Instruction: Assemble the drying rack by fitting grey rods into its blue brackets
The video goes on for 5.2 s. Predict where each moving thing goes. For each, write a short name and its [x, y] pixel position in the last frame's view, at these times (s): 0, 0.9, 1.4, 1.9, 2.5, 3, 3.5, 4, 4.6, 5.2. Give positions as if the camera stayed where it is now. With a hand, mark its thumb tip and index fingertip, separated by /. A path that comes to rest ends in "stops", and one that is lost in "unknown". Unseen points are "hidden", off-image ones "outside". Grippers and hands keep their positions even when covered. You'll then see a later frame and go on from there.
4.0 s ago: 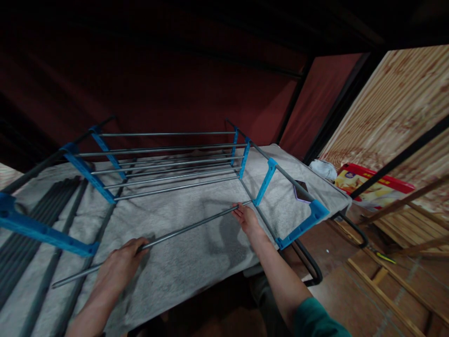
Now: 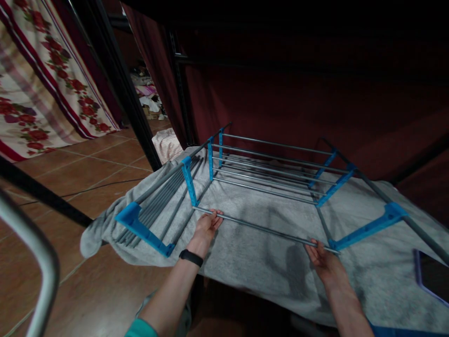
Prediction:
grey metal rod: [256, 227] [246, 219] [247, 220] [249, 219] [249, 220] [256, 223] [257, 225] stops
right hand: [316, 245]/[319, 244] [315, 237]/[320, 238] [320, 235]/[322, 240] [318, 236]/[322, 239] [314, 238]/[320, 240] [311, 239]/[316, 240] [304, 239]/[306, 239] [303, 240]/[306, 242] [304, 240]/[306, 240] [307, 241]/[307, 241]

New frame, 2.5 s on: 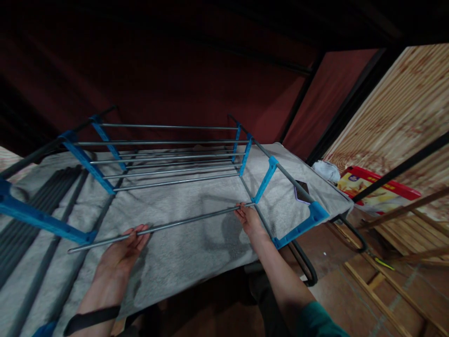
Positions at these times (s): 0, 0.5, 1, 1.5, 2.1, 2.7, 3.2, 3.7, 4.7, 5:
grey metal rod: [175, 223] [185, 221] [187, 222] [188, 222] [188, 222] [189, 222] [190, 222] [181, 220] stops
left hand: [139, 239]/[133, 232] [150, 232]/[145, 228] [159, 229]/[155, 228] [153, 230]/[149, 229] [122, 232]/[118, 235] [119, 238]/[109, 237] [131, 234]/[123, 233] [127, 237]/[120, 235] [139, 236]/[133, 233] [139, 235]/[134, 232]
right hand: [240, 206]/[243, 206] [238, 208]/[241, 208] [233, 212]/[234, 211] [233, 212]/[235, 212] [233, 212]/[235, 211] [236, 212]/[236, 211] [233, 212]/[235, 212] [236, 207]/[240, 209] stops

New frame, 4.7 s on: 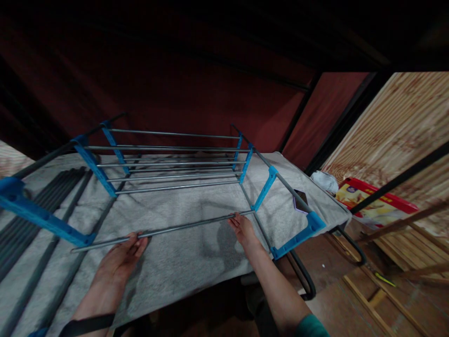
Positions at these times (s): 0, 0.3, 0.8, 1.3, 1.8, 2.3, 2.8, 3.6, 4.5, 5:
grey metal rod: [178, 227] [178, 227] [179, 227] [181, 228] [186, 226] [184, 229] [178, 228] [163, 218] [174, 212] [178, 234]
left hand: [138, 240]/[133, 237] [138, 240]/[134, 236] [139, 241]/[135, 236] [140, 242]/[133, 237] [153, 238]/[151, 234] [150, 241]/[148, 236] [162, 235]/[160, 233] [177, 222]/[178, 219] [169, 227]/[170, 230] [169, 247]/[166, 247]
right hand: [235, 213]/[238, 216] [235, 213]/[239, 216] [235, 213]/[238, 216] [240, 213]/[242, 215] [242, 214]/[245, 214] [247, 212]/[248, 212] [246, 212]/[250, 214] [239, 222]/[240, 221] [222, 220]/[222, 219] [231, 210]/[231, 209]

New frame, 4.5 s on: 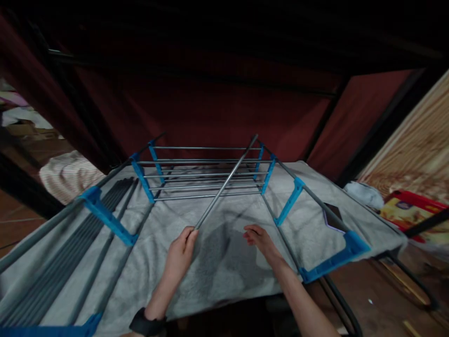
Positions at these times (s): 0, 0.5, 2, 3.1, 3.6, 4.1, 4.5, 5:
grey metal rod: [202, 219] [205, 241] [203, 240] [205, 239] [203, 237] [199, 239] [213, 237] [215, 237]
left hand: [198, 233]/[199, 236] [197, 252]/[195, 252] [183, 247]/[186, 243] [181, 244]/[184, 242] [165, 244]/[165, 244] unknown
right hand: [245, 230]/[245, 229] [254, 220]/[254, 220] [261, 226]/[261, 225] [262, 224]/[263, 227] [263, 225]/[266, 227] [263, 226]/[266, 228] [266, 230]/[267, 228] [268, 230]/[268, 229]

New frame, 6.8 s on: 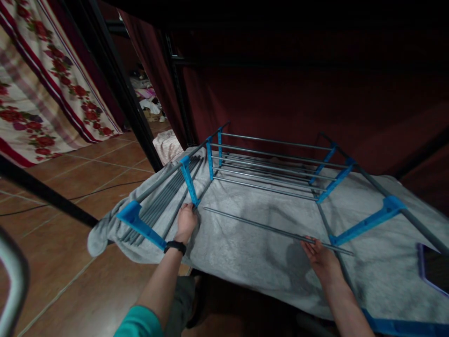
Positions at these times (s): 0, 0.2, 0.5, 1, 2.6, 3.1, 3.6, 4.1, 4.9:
left hand: [195, 216]/[196, 211] [194, 216]/[197, 210] [195, 215]/[198, 209] [206, 222]/[203, 218] [176, 238]/[176, 235] [177, 238]/[179, 233] [177, 238]/[177, 236] [173, 245]/[166, 248] [243, 225]/[253, 222]

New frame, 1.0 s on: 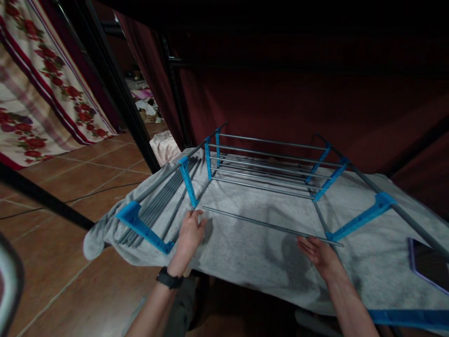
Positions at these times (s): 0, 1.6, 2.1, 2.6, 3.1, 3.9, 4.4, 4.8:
grey metal rod: [262, 223] [264, 226] [264, 226] [264, 226] [264, 226] [259, 224] [251, 220] [246, 220]
left hand: [205, 221]/[202, 217] [175, 237]/[175, 235] [177, 237]/[178, 233] [176, 237]/[176, 236] [172, 244]/[165, 248] [241, 223]/[252, 220] [234, 220]/[246, 217] [230, 218]/[235, 217]

